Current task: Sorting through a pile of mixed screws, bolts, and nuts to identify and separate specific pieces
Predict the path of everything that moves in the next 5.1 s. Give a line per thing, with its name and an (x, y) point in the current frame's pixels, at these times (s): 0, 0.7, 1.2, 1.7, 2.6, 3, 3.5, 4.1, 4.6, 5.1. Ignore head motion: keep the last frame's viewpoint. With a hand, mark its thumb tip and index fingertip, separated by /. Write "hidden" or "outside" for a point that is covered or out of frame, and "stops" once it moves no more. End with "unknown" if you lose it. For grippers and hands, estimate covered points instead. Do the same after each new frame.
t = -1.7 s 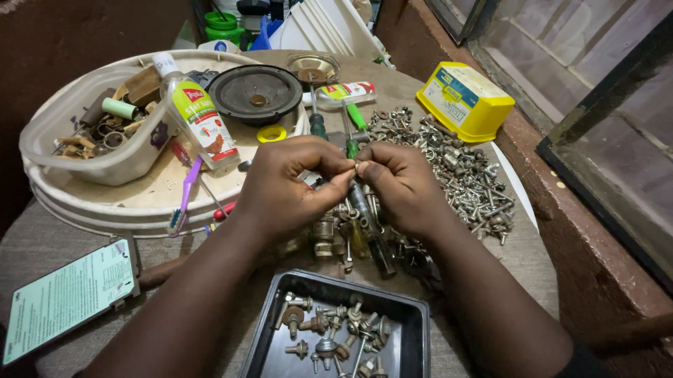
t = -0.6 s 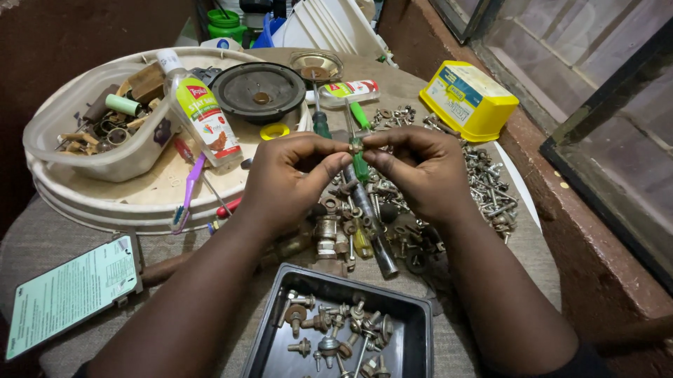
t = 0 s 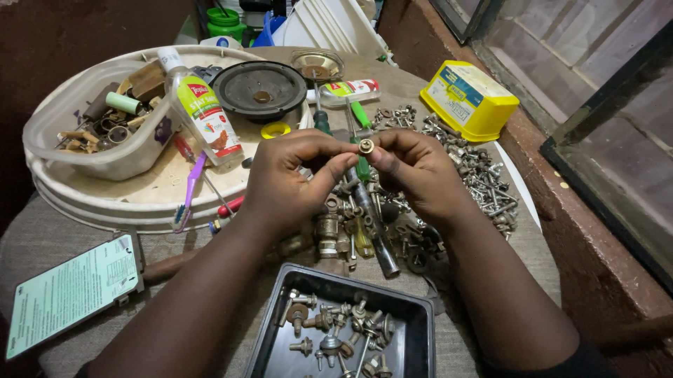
left hand: (354, 152)/(358, 148) (353, 167)/(351, 172) (352, 182)/(355, 176) (352, 191)/(352, 176) (348, 187)/(350, 173) (350, 191)/(352, 178) (351, 192)/(354, 179) (353, 196)/(357, 181) (355, 209)/(364, 193) (361, 204)/(364, 189)
right hand: (372, 151)/(365, 152) (399, 140)/(401, 135) (439, 143)/(438, 140) (418, 134)/(415, 129) (398, 137)/(395, 127) (414, 147)/(413, 143) (421, 147)/(417, 141) (450, 133)/(458, 119) (471, 126)/(473, 118) (418, 138)/(416, 134)

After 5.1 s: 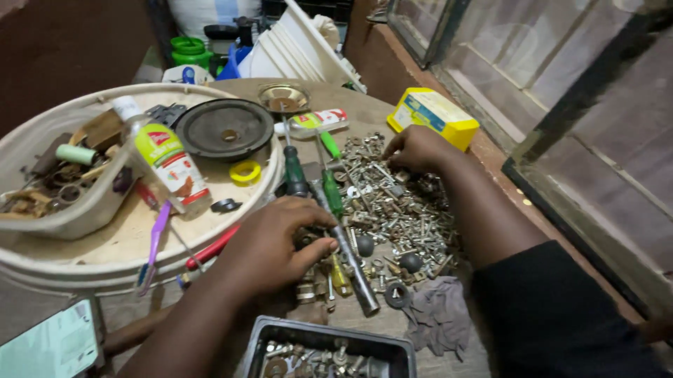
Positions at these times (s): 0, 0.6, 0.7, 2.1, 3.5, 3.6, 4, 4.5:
left hand: (334, 243)/(336, 226) (335, 246)/(336, 227) (335, 247)/(337, 227) (333, 205)/(336, 183) (346, 234)/(340, 208) (342, 228)/(342, 205) (333, 214)/(340, 197) (332, 211)/(336, 195)
right hand: (388, 163)/(386, 159) (392, 157)/(391, 153) (394, 155)/(393, 152) (340, 198)/(336, 192) (349, 197)/(344, 182) (352, 189)/(346, 174) (353, 196)/(352, 174) (346, 204)/(350, 178)

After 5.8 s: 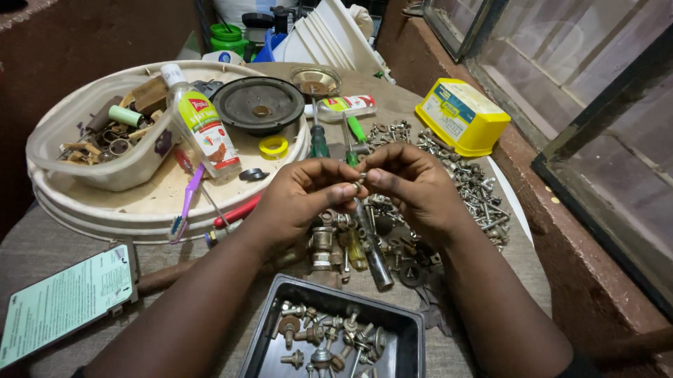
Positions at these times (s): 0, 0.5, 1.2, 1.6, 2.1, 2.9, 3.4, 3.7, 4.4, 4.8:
small metal nut: (357, 186) (357, 186) (360, 191) (367, 202) (361, 199) (355, 188) stops
short silver bolt: (363, 177) (364, 180) (367, 184) (371, 197) (367, 191) (360, 183) (361, 183) (361, 180) stops
left hand: (355, 189)/(357, 174) (354, 189)/(357, 174) (358, 194)/(361, 180) (365, 206)/(367, 192) (356, 200)/(359, 188) (350, 191)/(355, 180) (348, 187)/(354, 176) (351, 187)/(355, 174) (353, 189)/(358, 177) (354, 192)/(358, 178)
right hand: (370, 175)/(370, 159) (369, 183)/(363, 167) (372, 188)/(370, 170) (371, 179)/(366, 188) (373, 180)/(359, 195) (367, 178)/(362, 198) (366, 186)/(364, 170) (363, 186)/(363, 175) (367, 183)/(363, 169) (372, 182)/(375, 173)

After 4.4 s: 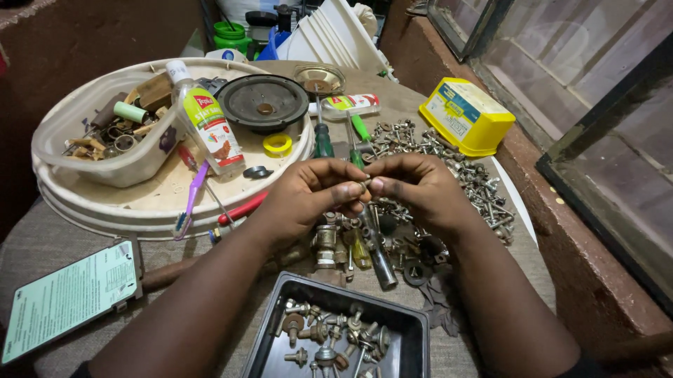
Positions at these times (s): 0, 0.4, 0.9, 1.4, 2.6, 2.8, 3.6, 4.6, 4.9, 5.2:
small metal nut: (363, 186) (363, 187) (361, 185) (366, 192) (358, 187) (358, 185) hidden hidden hidden (349, 197)
short silver bolt: (368, 183) (372, 180) (369, 176) (370, 187) (365, 182) (365, 180) hidden hidden hidden (353, 196)
left hand: (359, 188)/(363, 176) (360, 190)/(364, 177) (356, 185)/(360, 173) (361, 195)/(366, 181) (354, 190)/(358, 177) (352, 188)/(356, 175) (349, 198)/(355, 177) (346, 202)/(349, 197) (347, 204)/(351, 198) (343, 201)/(348, 194)
right hand: (373, 182)/(368, 167) (378, 181)/(381, 172) (376, 182)/(372, 166) (376, 177)/(371, 192) (372, 180)/(360, 179) (374, 177)/(362, 180) (355, 189)/(360, 197) (351, 194)/(357, 200) (351, 201)/(359, 205) (354, 203)/(352, 196)

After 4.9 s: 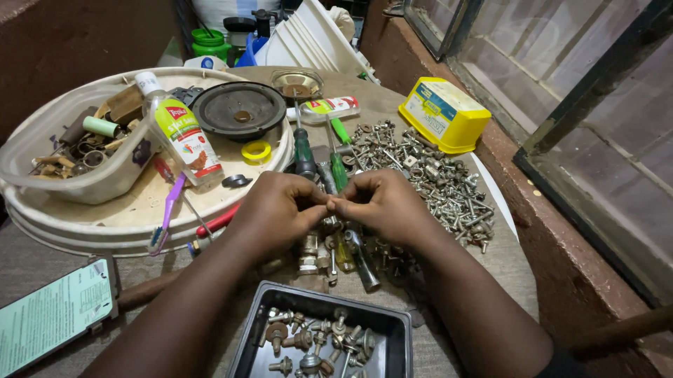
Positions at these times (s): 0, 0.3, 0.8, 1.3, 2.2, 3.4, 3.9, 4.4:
small metal nut: hidden (327, 202) hidden hidden hidden hidden hidden (336, 183)
left hand: (326, 209)/(330, 203) (322, 206)/(326, 199) (323, 203)/(326, 196) (309, 186)/(313, 176) (326, 213)/(327, 201) (325, 177)/(326, 165) (323, 185)/(325, 171) (335, 187)/(339, 167)
right hand: (331, 206)/(338, 210) (333, 208)/(331, 201) (331, 207)/(332, 185) (337, 193)/(338, 187) (396, 112)/(389, 106) (345, 115)/(343, 124) (390, 127)/(398, 127) (348, 147)/(347, 134)

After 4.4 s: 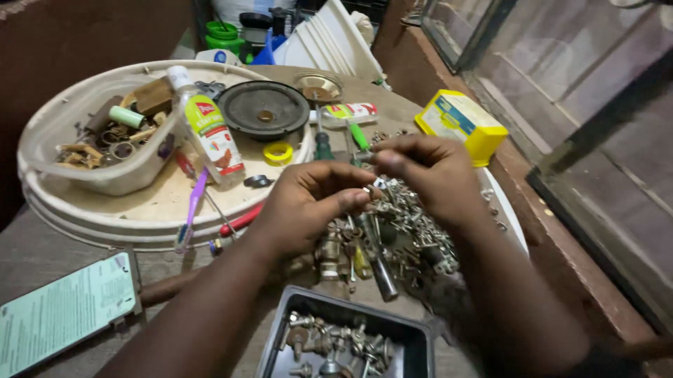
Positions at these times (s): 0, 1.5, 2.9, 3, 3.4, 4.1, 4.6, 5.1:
small metal nut: (367, 191) (376, 213) (365, 209) (367, 208) (361, 208) (354, 195) (369, 198) (369, 206)
left hand: (366, 195)/(371, 175) (375, 219)/(379, 204) (362, 214)/(366, 199) (363, 215)/(369, 200) (366, 220)/(365, 196) (353, 201)/(361, 187) (363, 201)/(370, 190) (367, 210)/(368, 197)
right hand: (379, 156)/(379, 143) (393, 185)/(377, 224) (382, 187)/(372, 209) (385, 182)/(375, 213) (374, 185)/(379, 218) (358, 200)/(358, 208) (374, 183)/(378, 210) (380, 188)/(374, 213)

